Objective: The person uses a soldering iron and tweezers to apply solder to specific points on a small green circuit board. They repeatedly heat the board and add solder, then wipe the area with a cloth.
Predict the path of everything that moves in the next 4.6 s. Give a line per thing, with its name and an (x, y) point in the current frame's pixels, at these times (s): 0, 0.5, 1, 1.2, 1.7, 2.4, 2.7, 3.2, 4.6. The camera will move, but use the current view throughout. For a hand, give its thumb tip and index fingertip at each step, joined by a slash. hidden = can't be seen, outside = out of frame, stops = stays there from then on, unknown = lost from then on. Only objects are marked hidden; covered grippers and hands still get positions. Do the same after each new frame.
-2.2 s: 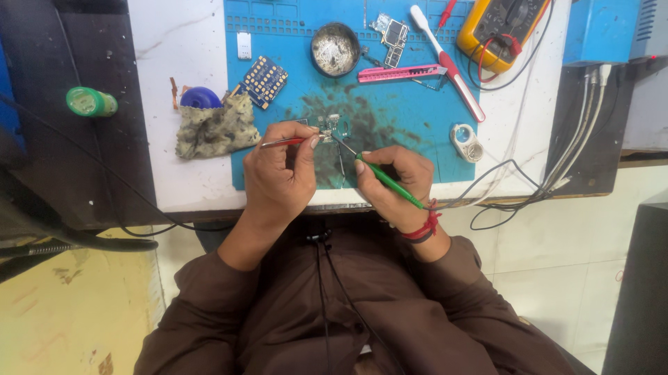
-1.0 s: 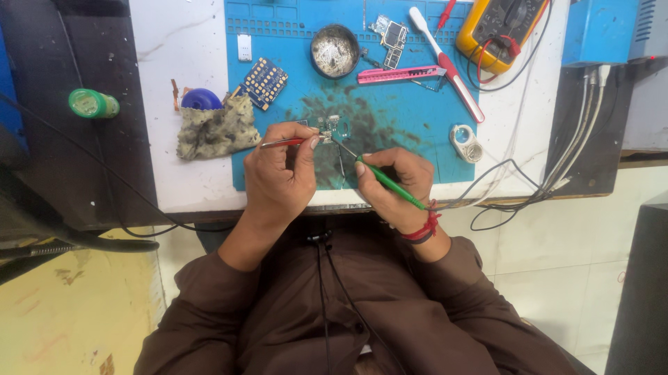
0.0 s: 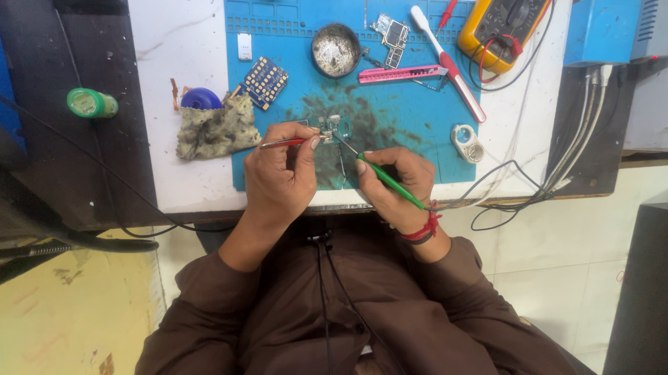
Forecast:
green soldering iron: (380, 173) (361, 172) (374, 157) (355, 163) (335, 153) (333, 143) (319, 143) (326, 148) (393, 151)
red tweezers: (291, 142) (285, 139) (287, 178) (261, 170) (232, 163) (234, 169) (235, 168) (239, 168) (282, 118)
small green circuit board: (320, 125) (320, 125) (308, 142) (304, 143) (304, 135) (306, 127) (299, 125) (305, 118) (343, 134)
left hand: (314, 136)/(307, 131) (308, 137)/(301, 127) (302, 176)/(296, 166) (275, 171)/(266, 160) (246, 160)/(231, 151) (250, 164)/(233, 156) (251, 163)/(235, 155) (255, 163)/(237, 153) (303, 117)/(293, 108)
right hand: (361, 163)/(369, 158) (344, 171)/(341, 150) (351, 152)/(358, 121) (322, 171)/(341, 129) (310, 161)/(319, 120) (321, 138)/(311, 111) (302, 143)/(298, 112) (316, 135)/(305, 117) (373, 153)/(379, 126)

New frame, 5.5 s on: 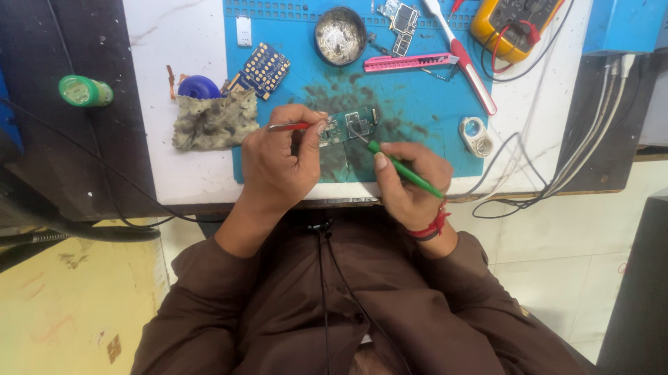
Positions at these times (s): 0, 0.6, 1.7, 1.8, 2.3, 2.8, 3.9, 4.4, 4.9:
green soldering iron: (397, 166) (387, 167) stops
right hand: (381, 153)/(387, 144) (368, 155)/(374, 150) stops

